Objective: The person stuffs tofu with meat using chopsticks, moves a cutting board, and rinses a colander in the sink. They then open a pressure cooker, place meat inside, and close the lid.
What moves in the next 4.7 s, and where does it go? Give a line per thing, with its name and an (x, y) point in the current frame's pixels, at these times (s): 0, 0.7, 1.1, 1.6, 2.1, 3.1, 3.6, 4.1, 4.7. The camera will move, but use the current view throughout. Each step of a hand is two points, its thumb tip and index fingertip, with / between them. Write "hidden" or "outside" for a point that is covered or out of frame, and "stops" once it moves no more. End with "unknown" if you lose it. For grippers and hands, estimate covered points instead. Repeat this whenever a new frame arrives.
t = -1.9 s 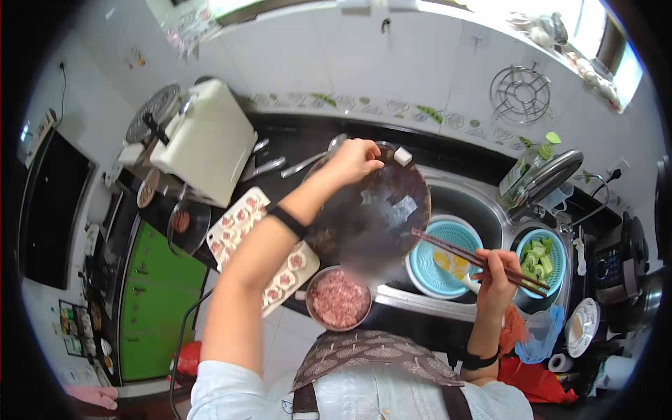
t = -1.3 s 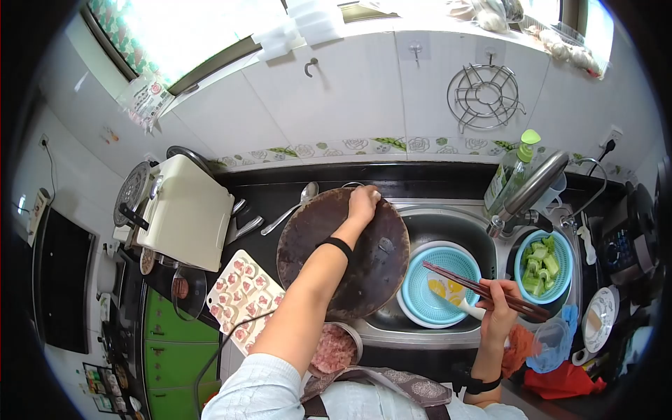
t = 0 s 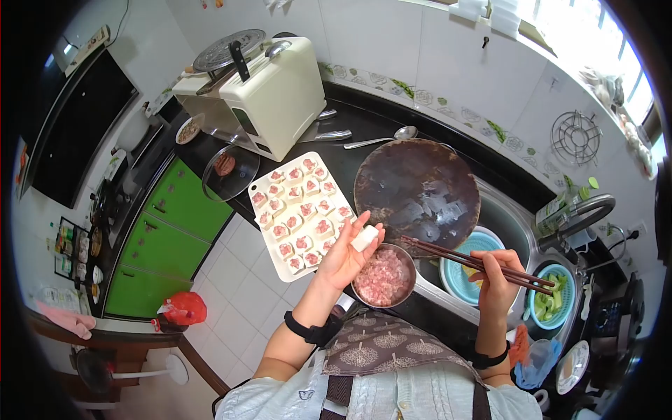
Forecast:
white tofu cube: (364, 238) (375, 252) (375, 259) (358, 258) (335, 265) (375, 255) (372, 252) stops
pair of dark wooden chopsticks: (479, 265) (466, 278) (454, 281) (460, 271) (442, 265) (455, 262) (453, 268) (453, 274) (446, 282)
left hand: (348, 222)/(369, 215) (391, 265)/(389, 234) (387, 270)/(389, 242) (373, 270)/(370, 243) (352, 276)/(345, 248) (396, 266)/(391, 245) (395, 264)/(388, 241) (388, 260)/(386, 239) (395, 256)/(386, 237)
right hand: (489, 256)/(489, 253) (448, 274)/(454, 268) (434, 278)/(440, 271) (443, 268)/(447, 262) (426, 265)/(426, 262) (458, 255)/(457, 254) (449, 260)/(450, 258) (443, 268)/(446, 265) (440, 277)/(441, 274)

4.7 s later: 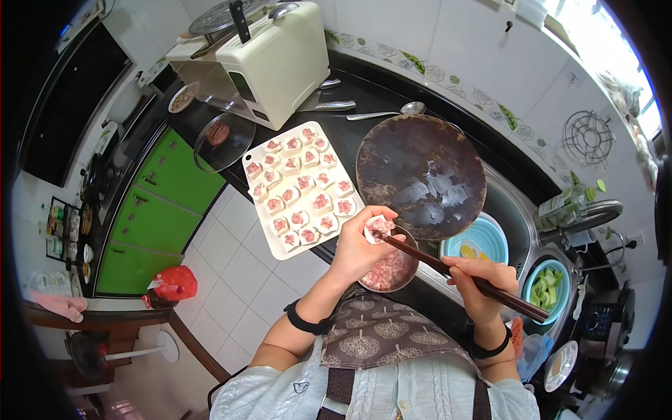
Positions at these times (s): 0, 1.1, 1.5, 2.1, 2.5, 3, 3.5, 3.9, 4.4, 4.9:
pair of dark wooden chopsticks: (462, 275) (465, 275) (472, 260) (474, 257) (474, 263) (479, 267) (480, 271) (479, 268) (473, 252) (476, 259)
left hand: (404, 240)/(395, 218) (401, 239)/(393, 217) (398, 239)/(392, 211) (405, 248)/(401, 226) (408, 253)/(406, 230) (402, 255)/(403, 231) (405, 254)/(404, 232) stops
right hand: (455, 269)/(457, 266) (457, 263)/(457, 262) (485, 255)/(486, 254) (485, 251)/(486, 248) (475, 254)/(477, 252) (484, 260)/(486, 254) (471, 263)/(474, 254) (467, 263)/(470, 256) (482, 248)/(484, 244) (486, 252)/(488, 250)

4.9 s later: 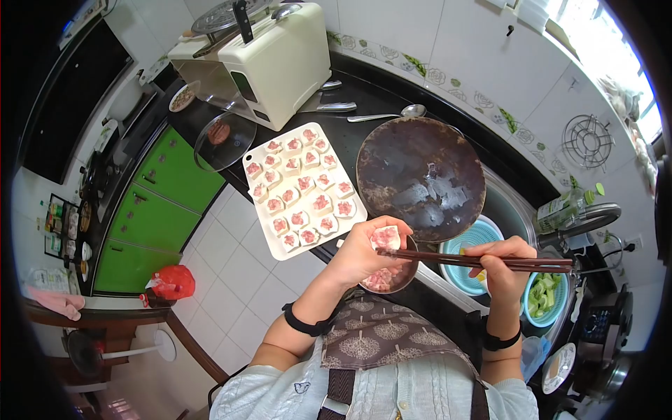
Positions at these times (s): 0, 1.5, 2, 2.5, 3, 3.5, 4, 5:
pair of dark wooden chopsticks: (476, 260) (475, 271) (475, 255) (478, 256) (490, 258) (483, 263) (480, 262) (482, 254)
right hand: (485, 254)/(488, 252) (460, 261)/(464, 256) (472, 245)/(475, 246) (475, 248)/(477, 244) (487, 251)/(490, 246) (474, 256)/(476, 251) (472, 256)/(475, 251) (486, 249)/(487, 245)

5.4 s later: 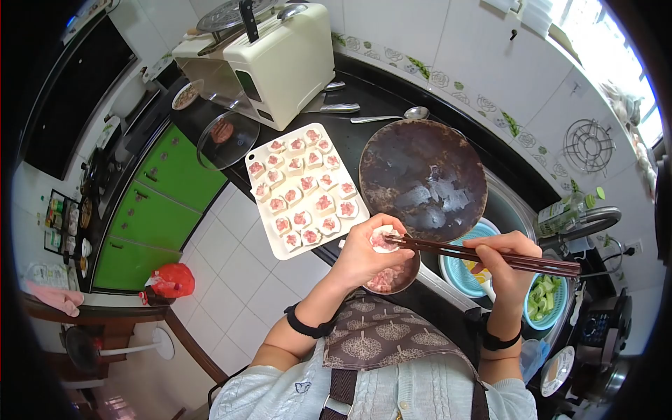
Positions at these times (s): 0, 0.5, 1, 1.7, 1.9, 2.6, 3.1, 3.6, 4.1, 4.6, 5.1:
white tofu cube: (384, 238) (387, 239) (384, 241) (385, 241) (384, 241) (385, 240) (387, 241) (384, 239) (384, 238) (381, 237) (369, 246)
pair of dark wooden chopsticks: (482, 254) (480, 256) (483, 258) (487, 262) (484, 258) (480, 258) (480, 265) (485, 265) (482, 251) (483, 266) (446, 242)
left hand: (411, 254)/(404, 234) (412, 254)/(405, 234) (412, 258)/(406, 239) (411, 258)/(402, 239) (412, 257)/(403, 237) (413, 256)/(406, 237) (410, 255)/(405, 237) (411, 253)/(404, 233) (411, 256)/(404, 234) (406, 258)/(403, 236) (401, 263)/(393, 243)
right hand: (480, 248)/(481, 244) (481, 249)/(481, 247) (482, 249)/(479, 246) (477, 257)/(481, 253) (484, 253)/(486, 249) (473, 254)/(475, 249) (466, 262)/(471, 256) (477, 261)/(481, 254) (485, 246)/(488, 245) (483, 270)/(489, 265) (462, 226)/(461, 226)

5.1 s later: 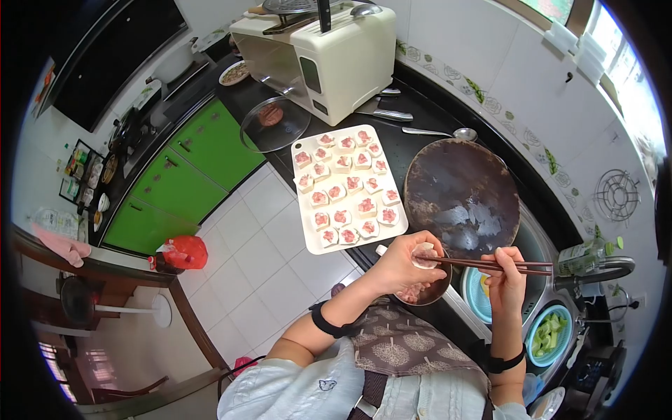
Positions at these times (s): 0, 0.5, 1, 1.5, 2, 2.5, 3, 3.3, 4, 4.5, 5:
white tofu cube: (424, 256) (305, 152) (304, 131) (309, 141) stops
pair of dark wooden chopsticks: (485, 265) (504, 264) (516, 269) (513, 269) (510, 280) (472, 292) (441, 301) (477, 296) (449, 307) (425, 278) (425, 280)
left hand: (444, 277)/(440, 257) (322, 162)/(318, 150) (309, 143)/(306, 131) (312, 150)/(308, 139) (306, 142)/(297, 123) (385, 271)/(386, 261) (396, 270)/(395, 258) (387, 282)/(381, 277) (393, 289)/(388, 290) (382, 287)/(376, 287) (376, 242)/(372, 242)
right hand: (502, 251)/(501, 251) (523, 254)/(520, 253) (536, 260)/(533, 260) (532, 259)/(530, 258) (535, 268)/(518, 268) (472, 283)/(470, 279) (444, 311)/(446, 303) (475, 294)/(476, 288) (445, 322)/(456, 308) (436, 317)/(432, 286) (495, 264)/(511, 251)

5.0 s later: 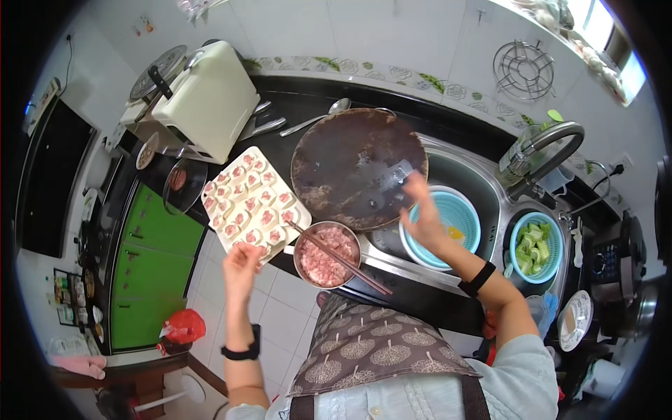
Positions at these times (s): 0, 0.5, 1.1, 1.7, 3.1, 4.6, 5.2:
round dark wooden cutting board: (359, 169) (359, 169) (364, 160) (382, 86) (379, 74) stops
knife with yellow-patterned blade and white handle: (457, 236) (457, 236) (457, 236) (457, 236) (456, 241) (447, 231) (443, 210)
light blue plastic colander: (441, 228) (441, 228) (441, 228) (441, 228) (441, 228) (442, 214) (477, 201)
white plastic basin: (439, 228) (439, 228) (439, 228) (439, 228) (439, 228) (428, 214) (450, 194)
left hand: (261, 247)/(260, 249) (297, 151)/(289, 151) (310, 154)/(303, 161) (327, 109)/(314, 101) (265, 180)/(262, 166) (396, 214)/(395, 214) (435, 184)/(429, 184)
right hand: (402, 213)/(407, 192) (415, 157)/(414, 172) (419, 146)/(420, 159) (439, 80)/(446, 87) (467, 261)/(471, 257) (450, 251)/(449, 248) (437, 244)/(449, 232)

